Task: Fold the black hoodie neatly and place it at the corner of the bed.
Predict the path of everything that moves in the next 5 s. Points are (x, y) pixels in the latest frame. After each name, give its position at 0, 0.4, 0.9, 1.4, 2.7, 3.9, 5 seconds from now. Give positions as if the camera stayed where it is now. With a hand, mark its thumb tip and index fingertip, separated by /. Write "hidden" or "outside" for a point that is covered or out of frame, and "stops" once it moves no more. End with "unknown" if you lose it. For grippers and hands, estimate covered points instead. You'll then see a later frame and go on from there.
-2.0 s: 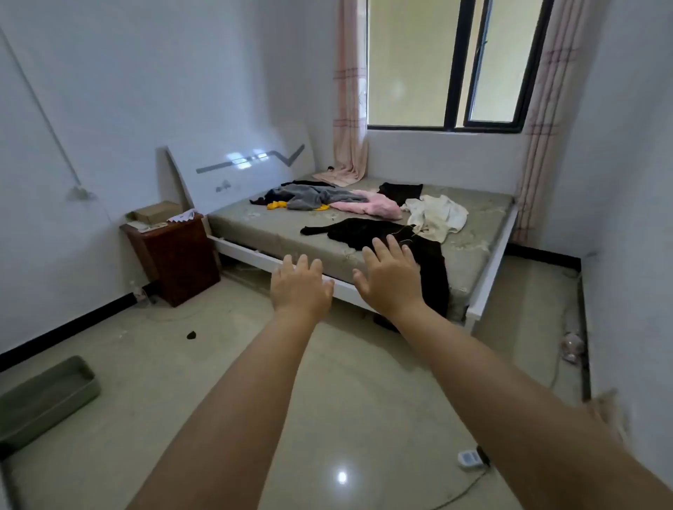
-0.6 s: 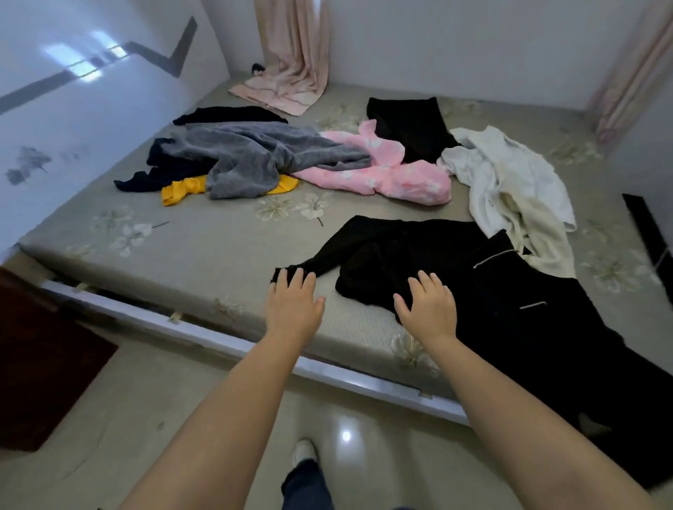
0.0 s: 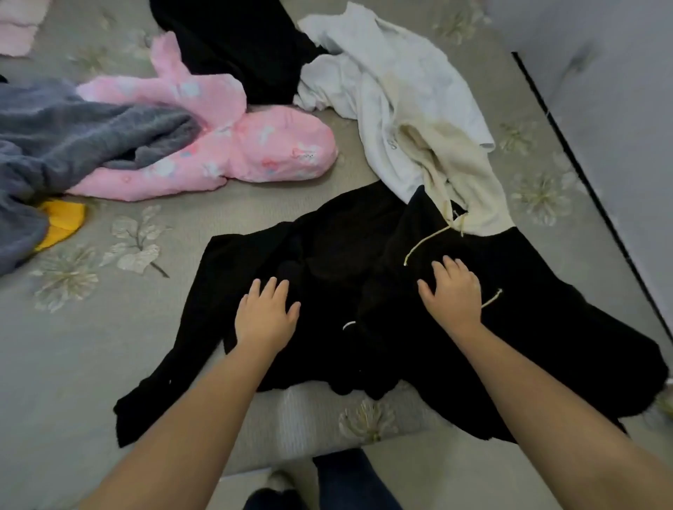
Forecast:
black hoodie with cream hood: (510, 321) (492, 302) (461, 328) (427, 326) (388, 295) outside (283, 361)
left hand: (297, 297)/(283, 273) (284, 248)/(274, 231) (270, 253)/(271, 257) (371, 277)/(361, 278) (178, 131)/(192, 140) unknown
right hand: (422, 284)/(437, 266) (414, 251)/(417, 248) (380, 285)/(374, 272) (436, 329)/(421, 312) (591, 103)/(591, 101) unknown

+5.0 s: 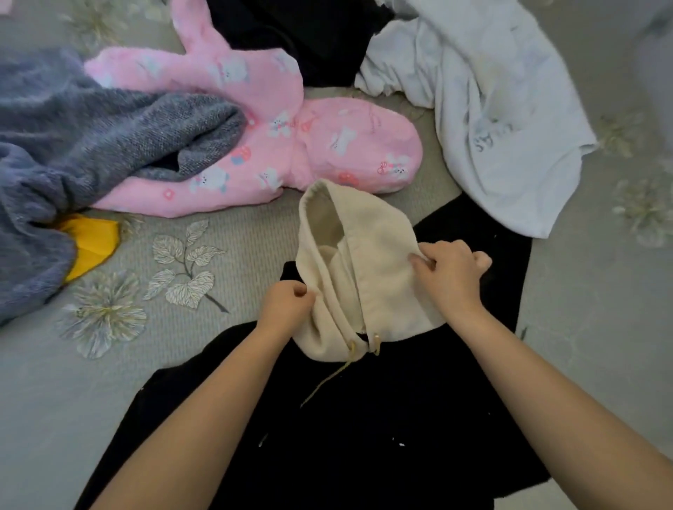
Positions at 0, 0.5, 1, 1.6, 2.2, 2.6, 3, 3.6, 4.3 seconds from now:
black hoodie with cream hood: (368, 410) (359, 308) (361, 350) (355, 359) (352, 381) (355, 418) (358, 399) (412, 379) (418, 375)
left hand: (309, 292)/(309, 304) (263, 54)/(243, 24) (328, 354)/(309, 321) (268, 483)/(249, 455) (227, 502)/(210, 485) outside (357, 472)/(348, 427) (479, 355)/(465, 320) (467, 340)/(456, 308)
right hand: (421, 250)/(429, 276) (438, 49)/(462, 9) (430, 355)/(449, 334) (465, 447)/(473, 423) (466, 475)/(473, 451) outside (519, 472)/(534, 453) outside/(668, 362) (622, 334)/(621, 344)

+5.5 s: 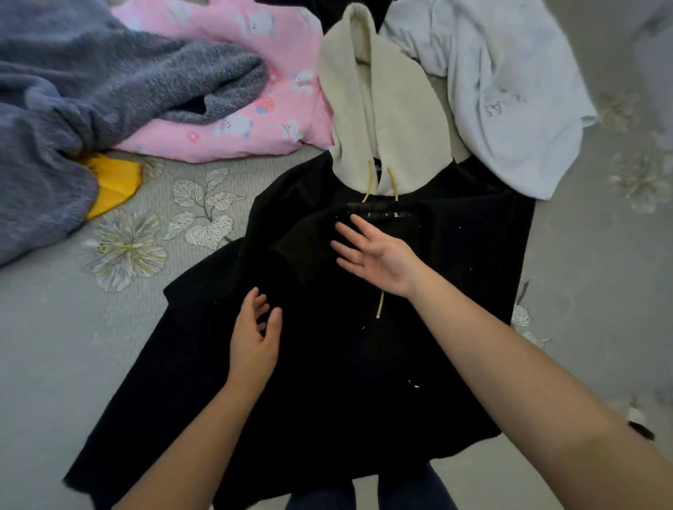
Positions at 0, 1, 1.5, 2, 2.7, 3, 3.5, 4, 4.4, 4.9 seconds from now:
black hoodie with cream hood: (373, 315) (393, 301) (412, 279) (409, 277) (382, 291) (365, 309) (329, 325) (349, 307) (373, 310) (387, 303)
left hand: (276, 309)/(257, 284) (347, 290)/(355, 257) (331, 213)/(325, 215) (356, 228)/(339, 203) (255, 368)/(217, 340) (192, 407)/(159, 394) (97, 435)/(111, 430) (251, 363)/(255, 369) (265, 277)/(267, 266) (317, 224)/(316, 217)
right hand: (354, 252)/(349, 220) (497, 310)/(489, 276) (530, 204)/(536, 211) (478, 232)/(480, 217) (339, 322)/(329, 293) (307, 356)/(297, 327) (259, 340)/(237, 326) (357, 213)/(355, 208) (364, 336)/(383, 325) (492, 298)/(489, 297)

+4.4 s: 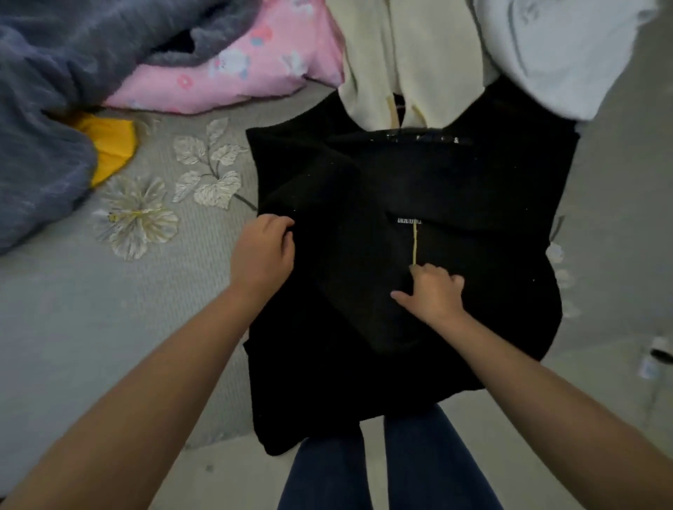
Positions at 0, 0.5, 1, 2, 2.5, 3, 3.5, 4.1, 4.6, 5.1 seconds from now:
black hoodie with cream hood: (400, 258) (413, 250) (422, 245) (407, 234) (407, 236) (404, 238) (411, 218) (418, 268) (434, 270) (448, 280)
left hand: (285, 231)/(286, 219) (334, 170)/(331, 162) (326, 153)/(319, 129) (262, 132)/(256, 134) (377, 187)/(367, 156) (366, 159)/(341, 132) (354, 148)/(323, 119) (376, 170)/(364, 137) (317, 196)/(299, 177) (280, 208)/(278, 197)
right hand: (391, 285)/(409, 273) (528, 236)/(523, 235) (541, 155)/(543, 137) (490, 151)/(490, 153) (420, 187)/(421, 170) (453, 62)/(466, 39) (462, 113)/(447, 126) (496, 102)/(518, 85) (471, 158)/(490, 134) (458, 275)/(429, 288)

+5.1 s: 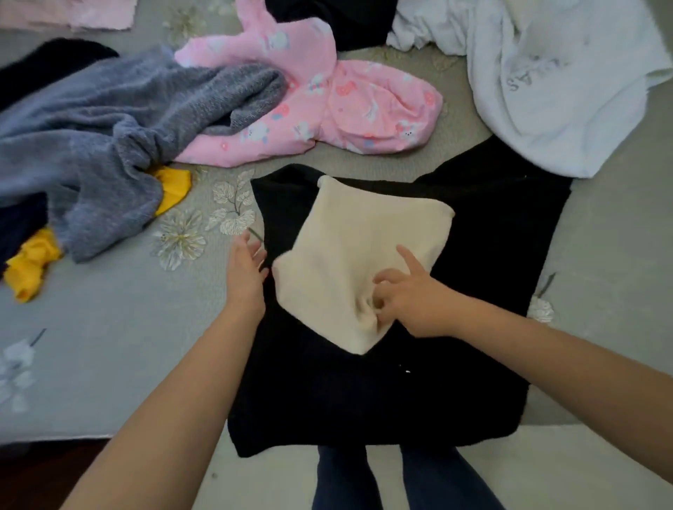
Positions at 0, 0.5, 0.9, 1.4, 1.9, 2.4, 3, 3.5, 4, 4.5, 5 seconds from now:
black hoodie with cream hood: (384, 315) (380, 310) (381, 300) (378, 302) (378, 304) (372, 309) (368, 316) (367, 359) (360, 380) (358, 380) (347, 392)
left hand: (246, 240)/(254, 232) (321, 289)/(320, 295) (302, 238)/(311, 223) (330, 282)/(327, 272) (370, 302)/(349, 271) (364, 388)/(347, 347) (331, 443)/(333, 399) (368, 492)/(363, 442) (325, 489)/(334, 453) (309, 485)/(317, 439) (265, 485)/(279, 445)
right hand: (397, 312)/(374, 322) (409, 277)/(411, 292) (476, 219)/(476, 218) (428, 279)/(429, 273) (407, 308)/(411, 276) (497, 372)/(522, 348) (473, 477)/(486, 488) outside outside/(451, 496) (414, 489)/(413, 447) outside/(388, 467)

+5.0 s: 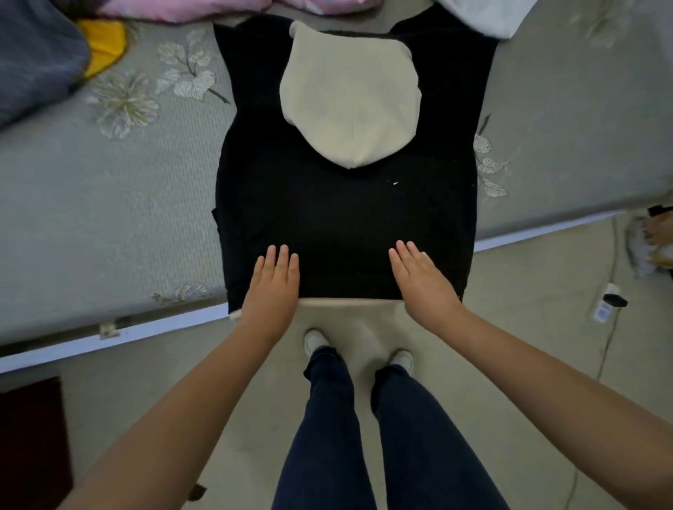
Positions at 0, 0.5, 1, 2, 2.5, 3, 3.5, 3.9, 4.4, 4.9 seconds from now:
black hoodie with cream hood: (352, 174) (362, 124) (362, 65) (354, 77) (370, 73) (404, 111) (404, 112) (436, 149) (465, 149) (465, 159)
left hand: (281, 280)/(291, 239) (270, 189)/(275, 131) outside (327, 126)/(307, 102) (303, 127)/(315, 92) (368, 121)/(374, 106) (330, 113)/(314, 107) (358, 179)/(343, 170) (396, 160)/(426, 131) (404, 186)/(437, 148)
right hand: (412, 278)/(389, 237) (437, 155)/(430, 112) (423, 22)/outside (372, 148)/(374, 108) (435, 113)/(416, 83) (499, 129)/(484, 86) (406, 160)/(450, 141) (496, 199)/(509, 161) (428, 203)/(467, 187) (410, 241)/(445, 221)

